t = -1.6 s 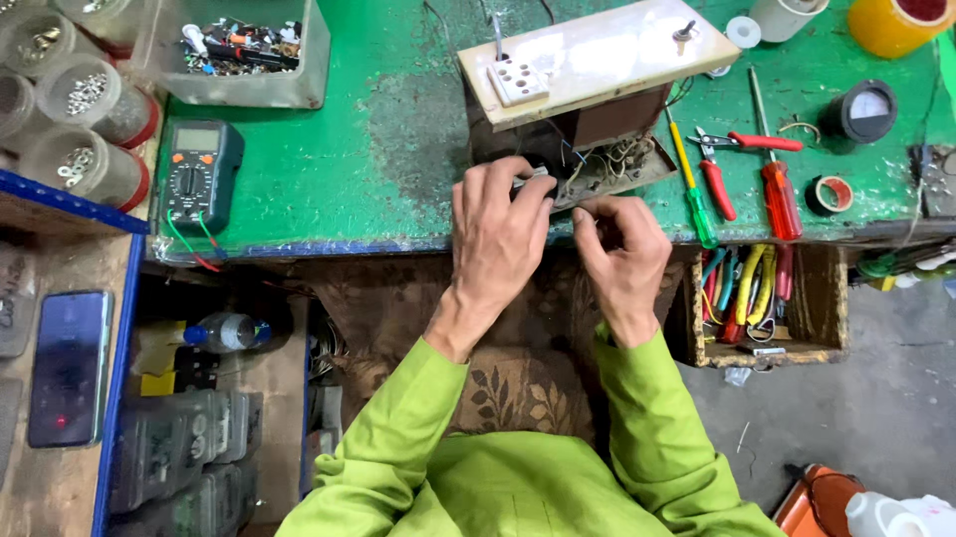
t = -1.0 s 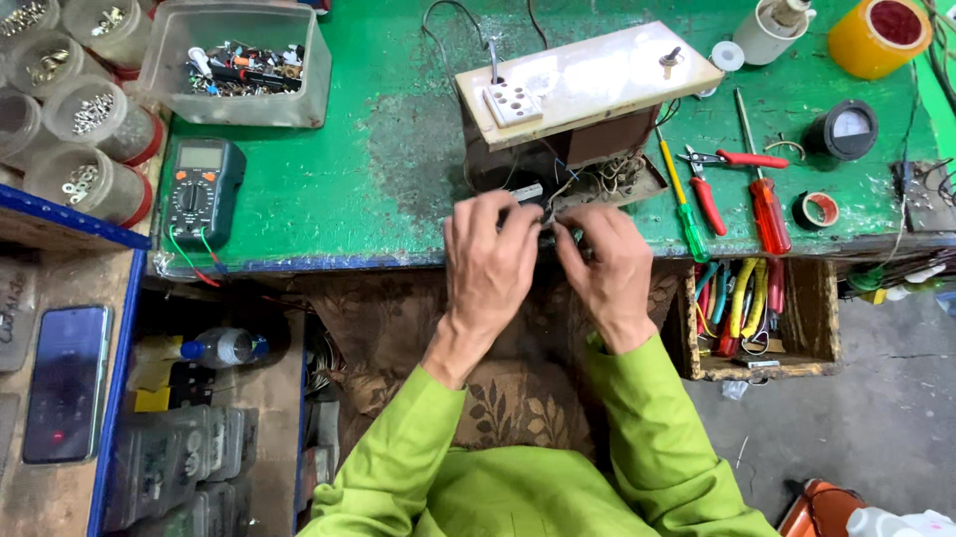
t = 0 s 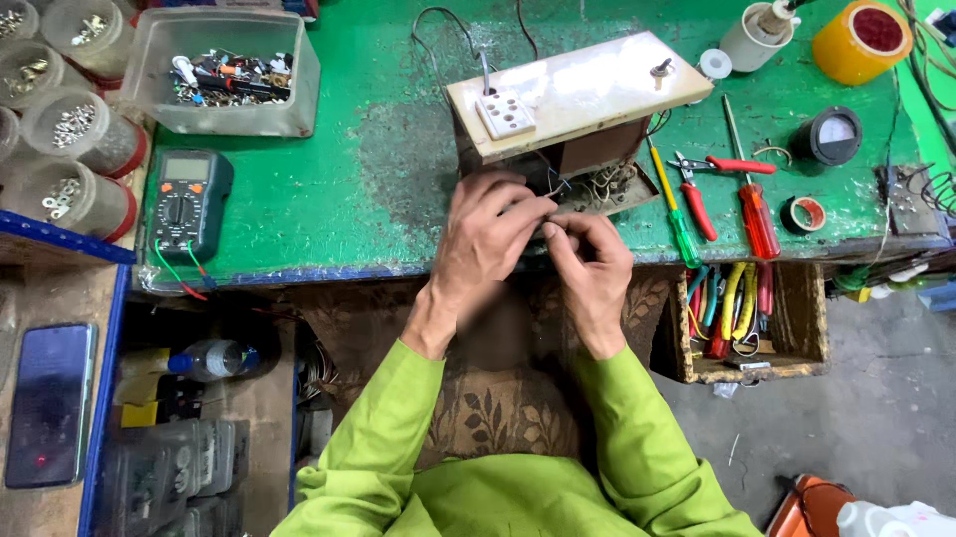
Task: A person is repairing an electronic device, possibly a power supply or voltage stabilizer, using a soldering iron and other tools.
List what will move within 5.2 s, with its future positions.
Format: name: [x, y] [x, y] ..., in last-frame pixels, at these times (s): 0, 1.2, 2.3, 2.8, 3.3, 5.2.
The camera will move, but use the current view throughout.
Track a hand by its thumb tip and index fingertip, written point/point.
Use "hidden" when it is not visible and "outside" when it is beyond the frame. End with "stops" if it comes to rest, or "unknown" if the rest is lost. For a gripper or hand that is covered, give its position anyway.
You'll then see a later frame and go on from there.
left hand: [539, 214]/[553, 206] [533, 187]/[547, 175] [542, 198]/[548, 186] [523, 177]/[537, 164] [518, 181]/[530, 173] [517, 180]/[524, 173]
right hand: [546, 224]/[550, 219] [552, 199]/[557, 199] [555, 207]/[560, 202] [600, 239]/[605, 227] [620, 264]/[627, 250] unknown

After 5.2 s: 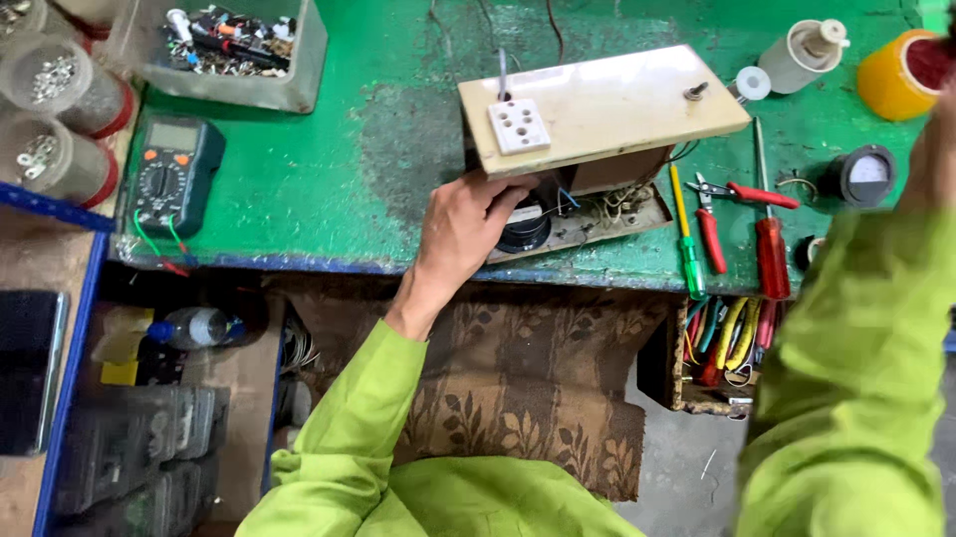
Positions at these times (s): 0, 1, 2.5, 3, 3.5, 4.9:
thin dark-handled flux brush: hidden [602, 225] [619, 221] [894, 24] [865, 26] hidden

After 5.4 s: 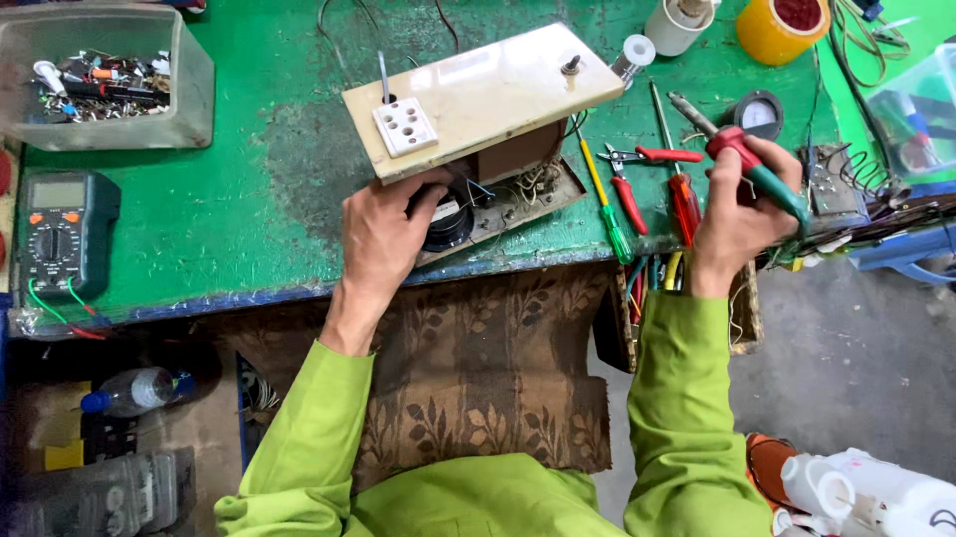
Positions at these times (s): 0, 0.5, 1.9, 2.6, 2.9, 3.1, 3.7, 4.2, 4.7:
red and green soldering iron: [733, 146] [721, 134] [710, 219] [562, 232] [554, 225] [553, 225] [565, 226] [556, 226] [571, 235]
right hand: [734, 150]/[749, 143] [716, 132]/[731, 127] [723, 233]/[721, 229] [557, 240]/[578, 218] [551, 233]/[571, 211] [550, 233]/[569, 211] [568, 235]/[583, 217] [558, 235]/[576, 217] [577, 244]/[593, 227]

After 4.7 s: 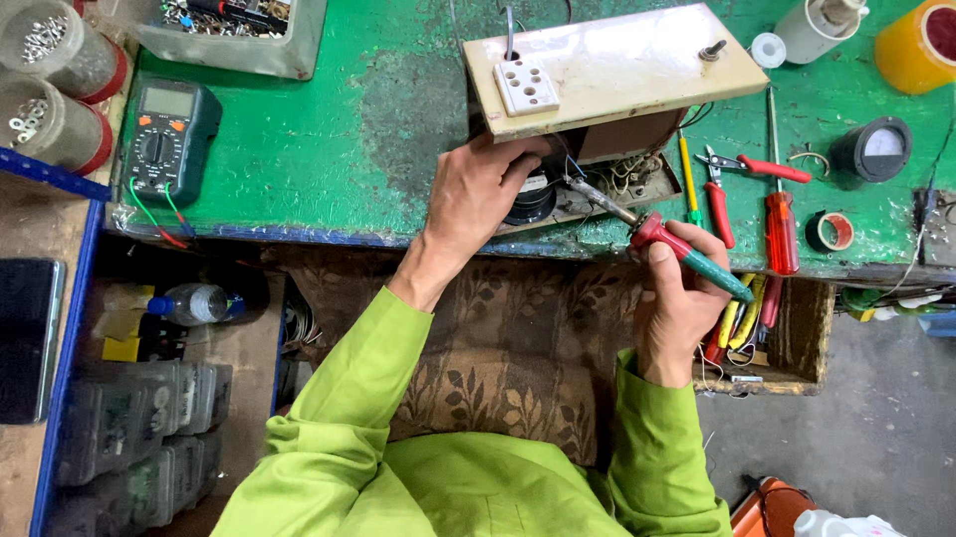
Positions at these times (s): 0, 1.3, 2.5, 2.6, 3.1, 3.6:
red and green soldering iron: [654, 234] [718, 279] [943, 396] outside outside hidden
left hand: [534, 152]/[546, 145] [528, 157]/[541, 149] [497, 168]/[540, 146] [501, 170]/[547, 148] [505, 169]/[549, 148] [536, 153]/[562, 141]
right hand: [663, 244]/[682, 229] [720, 290]/[739, 276] [948, 404]/outside outside outside unknown

